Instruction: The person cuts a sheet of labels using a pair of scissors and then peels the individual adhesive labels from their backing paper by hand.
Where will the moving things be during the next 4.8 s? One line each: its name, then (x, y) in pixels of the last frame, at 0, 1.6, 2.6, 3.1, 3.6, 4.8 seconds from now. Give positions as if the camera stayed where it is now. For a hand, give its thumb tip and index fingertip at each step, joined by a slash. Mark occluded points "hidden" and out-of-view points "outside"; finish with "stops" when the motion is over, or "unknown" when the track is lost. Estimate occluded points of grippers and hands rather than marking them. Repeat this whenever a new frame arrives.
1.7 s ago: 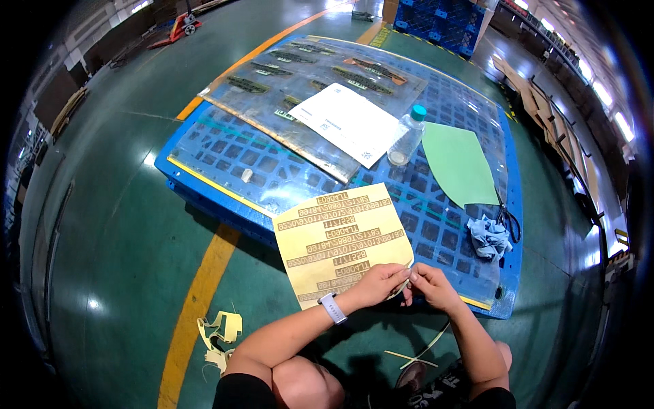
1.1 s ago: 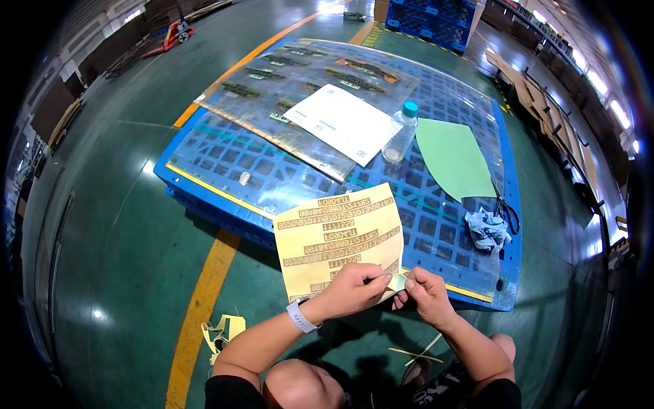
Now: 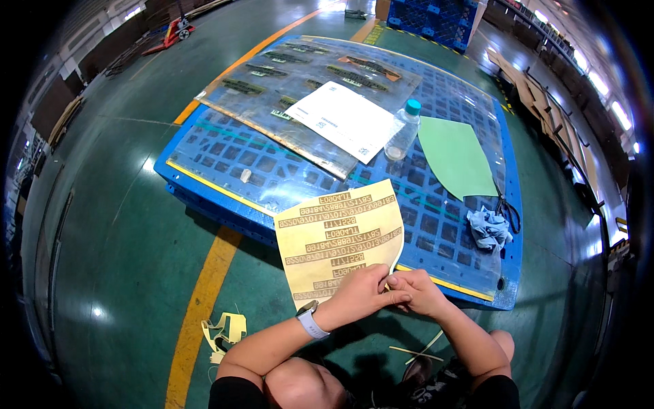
yellow printed label sheet: (339, 241) (361, 305) (349, 315) (373, 314) (370, 319) (366, 319)
left hand: (403, 289)/(382, 285) (291, 327)/(272, 327) (366, 328)/(357, 330) (380, 334)/(375, 337) (370, 335)/(363, 335) (379, 340)/(365, 343)
right hand: (390, 274)/(393, 296) (395, 341)/(403, 350) (378, 341)/(378, 340) (377, 344)/(381, 338) (387, 341)/(389, 341) (373, 351)/(374, 346)

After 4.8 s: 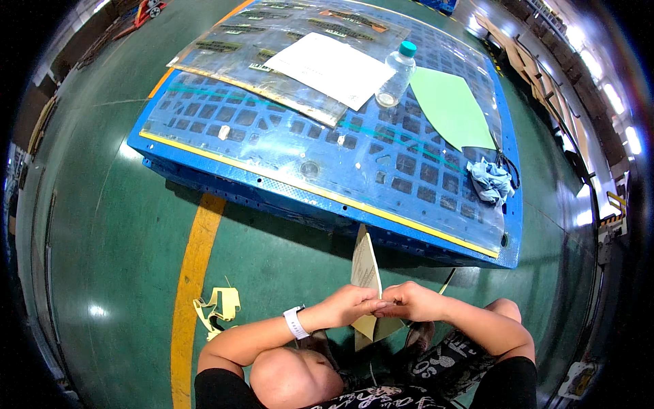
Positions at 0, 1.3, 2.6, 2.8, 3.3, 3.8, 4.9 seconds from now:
yellow printed label sheet: (368, 281) (375, 283) (373, 294) (364, 300) (361, 274) (368, 294) (377, 283)
left hand: (384, 304)/(369, 308) (374, 301)/(366, 305) (377, 324)/(361, 324) (361, 331)/(340, 332) (372, 309)/(369, 303) (378, 308)/(368, 311) (339, 325)/(317, 324)
right hand: (380, 317)/(379, 311) (389, 304)/(394, 301) (390, 325)/(406, 319) (396, 329)/(414, 322) (390, 312)/(390, 308) (377, 320)/(377, 314) (396, 322)/(409, 320)

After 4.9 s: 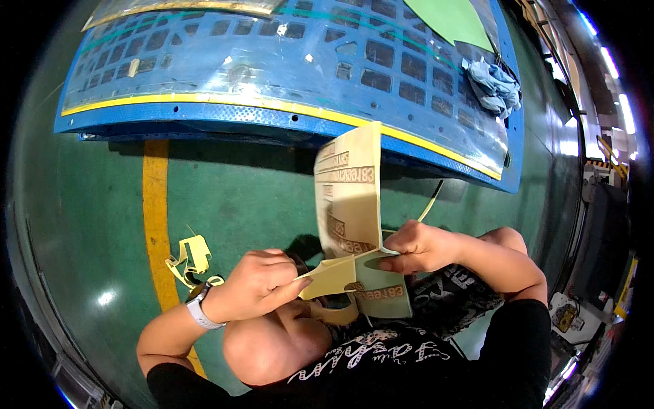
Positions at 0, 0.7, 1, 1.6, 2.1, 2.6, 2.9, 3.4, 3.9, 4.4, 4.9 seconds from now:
yellow printed label sheet: (353, 220) (351, 218) (346, 218) (361, 238) (355, 222) (348, 247) (353, 242) (360, 247) (337, 239) (350, 231) (362, 249)
left hand: (309, 285)/(282, 287) (362, 239)/(351, 235) (361, 243)/(353, 242) (344, 240)/(334, 241) (343, 223)/(340, 221) (356, 241)/(336, 240) (356, 249)/(346, 251) (362, 261)/(354, 264) (336, 246)/(326, 250) (367, 250)/(349, 249) (362, 268)/(339, 268)
right hand: (383, 271)/(399, 264) (368, 262)/(372, 255) (370, 257)/(382, 249) (374, 249)/(389, 247) (364, 230)/(376, 231) (355, 250)/(365, 254) (360, 259)/(373, 262) (371, 268)/(386, 257) (362, 252)/(378, 262) (362, 267)/(379, 257) (375, 274)/(397, 262)

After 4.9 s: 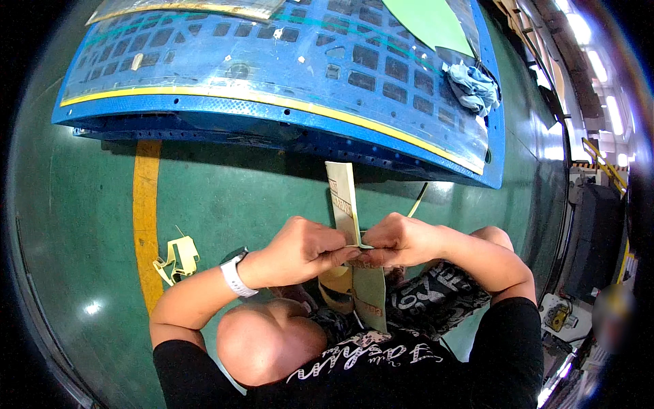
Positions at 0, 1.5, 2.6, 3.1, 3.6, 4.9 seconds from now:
yellow printed label sheet: (352, 237) (339, 194) (339, 216) (331, 231) (346, 214) (335, 202)
left hand: (352, 255)/(330, 255) (348, 235)/(338, 230) (354, 245)/(339, 242) (330, 256)/(308, 261) (353, 242)/(345, 241) (342, 222)/(340, 217)
right hand: (365, 262)/(386, 251) (358, 242)/(371, 229) (357, 248)/(376, 246) (363, 259)/(373, 260) (359, 242)/(356, 235) (355, 220)/(358, 215)

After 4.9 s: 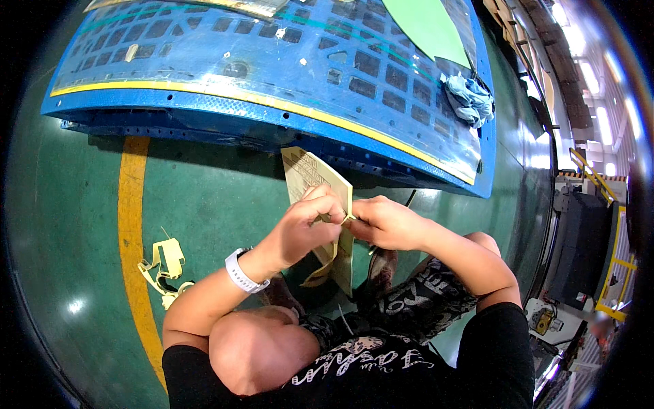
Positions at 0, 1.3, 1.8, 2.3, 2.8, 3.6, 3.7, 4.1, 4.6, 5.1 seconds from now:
yellow printed label sheet: (329, 210) (329, 217) (338, 224) (335, 230) (341, 222) (347, 211) (345, 213) (327, 193) (324, 195) (352, 238)
left hand: (336, 230)/(335, 225) (339, 207)/(333, 205) (345, 190)/(339, 186) (343, 191)/(339, 185) (356, 203)/(344, 202) (345, 233)/(343, 240) (342, 233)/(342, 241) (363, 217)/(335, 209) (364, 224)/(354, 222) (370, 264)/(352, 266)
right hand: (349, 228)/(351, 223) (337, 214)/(340, 230) (346, 205)/(355, 223) (348, 211)/(361, 226) (352, 228)/(369, 224) (375, 231)/(388, 228) (374, 230)/(386, 230) (363, 220)/(363, 225) (359, 235)/(372, 212) (382, 262)/(377, 250)

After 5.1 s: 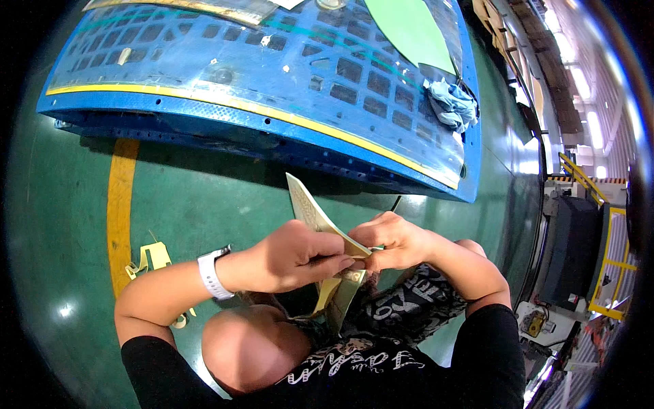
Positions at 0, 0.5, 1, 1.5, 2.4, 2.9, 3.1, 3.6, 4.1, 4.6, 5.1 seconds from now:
yellow printed label sheet: (332, 240) (303, 243) (303, 219) (308, 238) (311, 236) (303, 224) (304, 226) (309, 243) (313, 184) (323, 230) (318, 212)
left hand: (349, 266)/(331, 268) (299, 276)/(287, 282) (336, 248)/(330, 242) (286, 254)/(282, 260) (106, 208)/(107, 219) (182, 203)/(179, 207) (240, 211)/(241, 183) (286, 185)/(281, 194) (335, 225)/(332, 224) (325, 216)/(326, 218) (328, 229)/(304, 223)
right hand: (362, 265)/(357, 253) (350, 270)/(352, 267) (334, 254)/(323, 246) (359, 260)/(379, 260) (375, 244)/(389, 248) (343, 247)/(358, 246) (342, 251)/(353, 250) (354, 262)/(361, 260) (338, 240)/(341, 224) (332, 231)/(330, 228) (328, 241)/(330, 233)

